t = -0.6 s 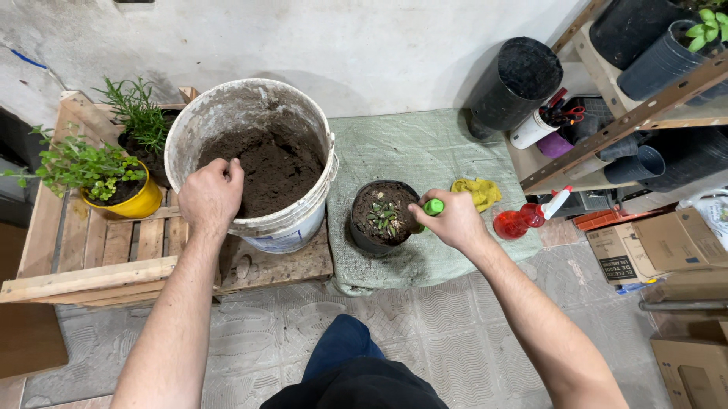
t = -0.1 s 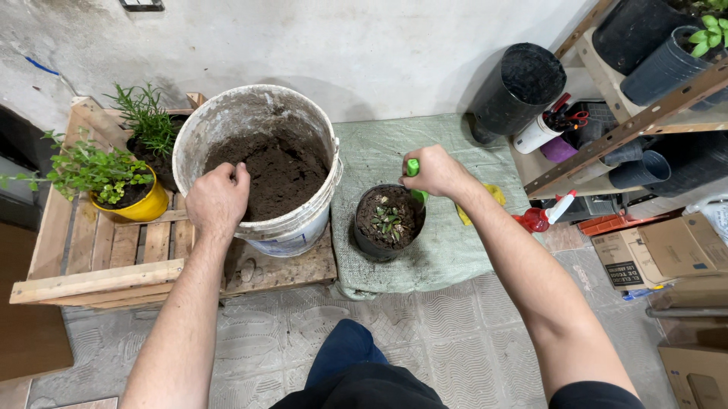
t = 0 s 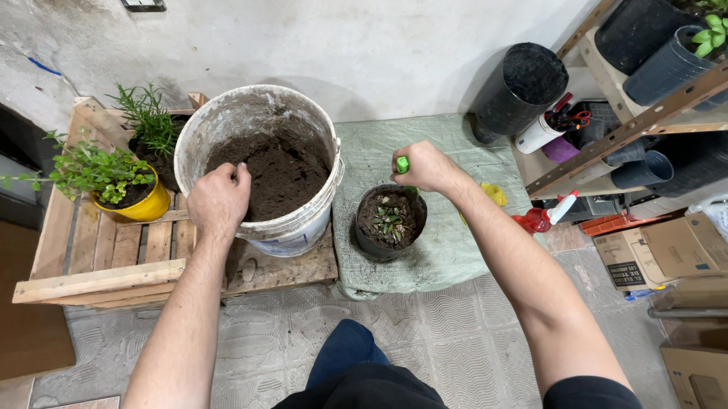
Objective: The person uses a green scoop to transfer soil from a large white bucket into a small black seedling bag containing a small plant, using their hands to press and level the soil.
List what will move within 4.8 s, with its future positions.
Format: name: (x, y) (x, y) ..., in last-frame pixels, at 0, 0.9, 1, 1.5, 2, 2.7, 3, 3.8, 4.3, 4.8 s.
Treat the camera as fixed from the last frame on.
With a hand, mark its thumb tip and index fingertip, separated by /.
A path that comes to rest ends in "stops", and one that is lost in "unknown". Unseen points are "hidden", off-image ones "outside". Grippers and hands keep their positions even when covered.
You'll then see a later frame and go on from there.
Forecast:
green plastic scoop: (406, 173) (407, 185) (420, 186) (418, 151) (264, 153) (260, 151) (269, 166) (326, 163) (328, 160) (345, 155)
left hand: (240, 167)/(235, 181) (240, 166)/(235, 181) (240, 166)/(236, 181) (237, 164)/(234, 178) (228, 159)/(228, 179) (225, 160)/(225, 182) (224, 157)/(224, 178) (220, 157)/(219, 165) (223, 158)/(222, 168) (227, 158)/(225, 167)
right hand: (396, 182)/(394, 171) (396, 196)/(394, 190) (411, 198)/(412, 191) (413, 155)/(413, 147) (261, 162)/(246, 153) (252, 163)/(249, 160) (268, 151)/(265, 147) (363, 153)/(365, 150) (364, 151)/(368, 149) (389, 151)/(392, 151)

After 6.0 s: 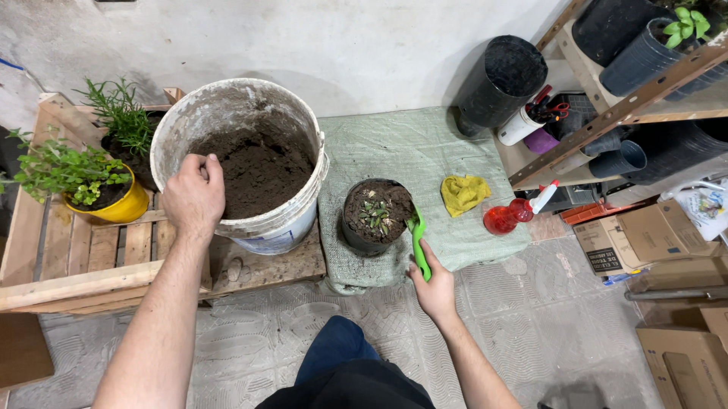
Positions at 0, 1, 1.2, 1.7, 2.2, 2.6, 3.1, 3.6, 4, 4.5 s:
green plastic scoop: (417, 233) (413, 233) (415, 237) (415, 235) (404, 220) (410, 216) (413, 217) (426, 238) (390, 162) outside
right hand: (414, 267)/(422, 239) (397, 274)/(409, 242) (399, 280)/(411, 249) (405, 277)/(413, 246) (395, 259)/(401, 229) (408, 257)/(407, 228) (419, 259)/(414, 230) (422, 282)/(431, 250) (398, 216)/(404, 186) outside

